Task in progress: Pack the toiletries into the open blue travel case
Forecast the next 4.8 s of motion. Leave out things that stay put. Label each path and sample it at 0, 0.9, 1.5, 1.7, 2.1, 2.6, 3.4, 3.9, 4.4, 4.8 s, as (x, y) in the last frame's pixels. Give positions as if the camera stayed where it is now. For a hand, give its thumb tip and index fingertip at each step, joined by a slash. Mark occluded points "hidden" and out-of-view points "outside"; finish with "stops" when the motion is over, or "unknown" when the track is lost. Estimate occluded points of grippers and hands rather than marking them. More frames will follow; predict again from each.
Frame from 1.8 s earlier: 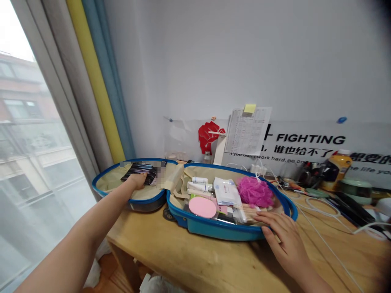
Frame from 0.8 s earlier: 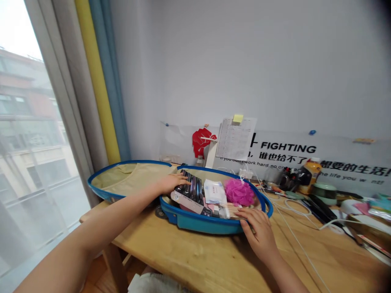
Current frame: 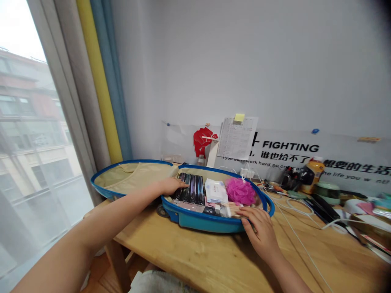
blue travel case: (176, 191) (176, 191) (176, 191) (176, 191) (176, 191) (173, 192) (191, 194) stops
flat pack of dark toothbrushes: (191, 190) (191, 192) (192, 192) (192, 192) (189, 192) (189, 192) (189, 192) (189, 192) (206, 188) (205, 187)
left hand: (175, 191)/(188, 186) (185, 189)/(188, 188) unknown
right hand: (242, 219)/(237, 214) (242, 219)/(237, 214) (242, 218)/(237, 213) (243, 219)/(238, 214) (243, 219)/(238, 214) (245, 217)/(239, 211) (267, 205)/(261, 205) (240, 197)/(240, 192) (200, 199)/(212, 192) (199, 195)/(211, 188)

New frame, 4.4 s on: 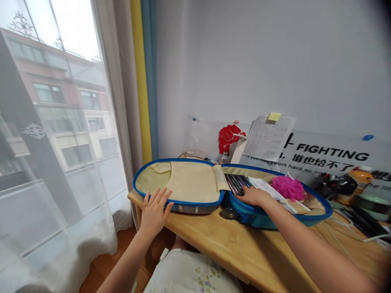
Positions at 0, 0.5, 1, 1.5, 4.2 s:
flat pack of dark toothbrushes: (239, 185) (238, 184) (234, 178) (248, 157) (176, 175)
white tissue packet: (266, 188) (266, 188) (266, 188) (266, 188) (255, 178)
right hand: (230, 194)/(240, 189) (228, 190)/(239, 185) (239, 186)/(239, 185) (256, 162)/(252, 158) (258, 176)/(261, 174)

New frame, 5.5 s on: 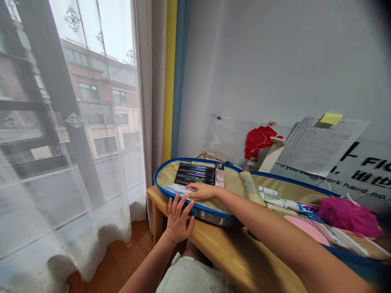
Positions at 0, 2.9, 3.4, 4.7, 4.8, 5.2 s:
magenta bath pouf: (349, 216) hidden (171, 173) stops
toothpaste tube: (302, 208) (302, 208) (302, 208) (302, 193) (303, 181) (232, 171)

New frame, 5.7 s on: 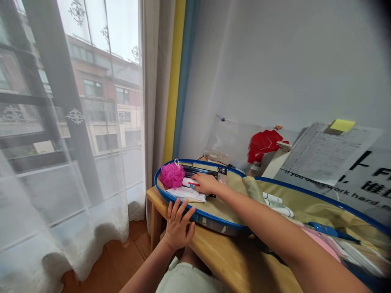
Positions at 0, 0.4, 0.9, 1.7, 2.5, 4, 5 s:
pink oval sponge: (321, 243) (321, 243) (321, 243) (321, 243) (321, 243) (223, 208) (219, 203)
left hand: (189, 221)/(194, 207) (189, 221)/(194, 207) (189, 221)/(194, 207) (188, 218)/(193, 205) (183, 211)/(183, 198) stops
right hand: (194, 187)/(191, 179) (191, 191)/(189, 184) (187, 191)/(187, 184) (287, 194)/(285, 194) (296, 216)/(296, 216) (224, 201)/(219, 197) (232, 186)/(224, 185)

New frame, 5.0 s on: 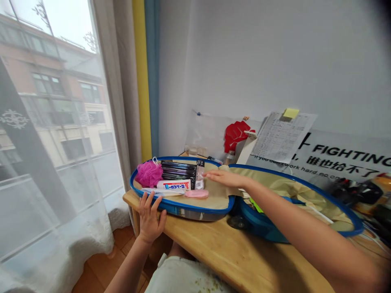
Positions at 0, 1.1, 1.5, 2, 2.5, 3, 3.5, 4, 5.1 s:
slim green packet: hidden (264, 207) (264, 206) (264, 205) (274, 203) (212, 166) (197, 175) stops
right hand: (206, 176)/(201, 176) (273, 214)/(271, 210) (274, 215)/(270, 211) (272, 212)/(268, 211) (269, 198)/(272, 201) (213, 159)/(214, 162) (196, 171)/(198, 172) (198, 170)/(200, 170) (272, 211)/(268, 207)

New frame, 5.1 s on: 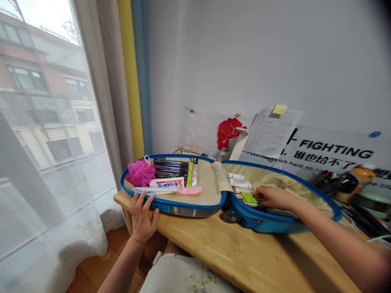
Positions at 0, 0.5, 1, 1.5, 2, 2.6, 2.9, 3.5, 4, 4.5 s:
slim green packet: (252, 198) (257, 187) (221, 158) (196, 167) (194, 172) stops
right hand: (262, 203)/(258, 200) (259, 190)/(259, 190) (216, 153)/(214, 156) (194, 160)/(194, 163) (193, 167)/(194, 168) (193, 170)/(196, 172) (194, 168)/(196, 171) (243, 172)/(237, 169) (260, 197)/(255, 196) (259, 195)/(257, 196)

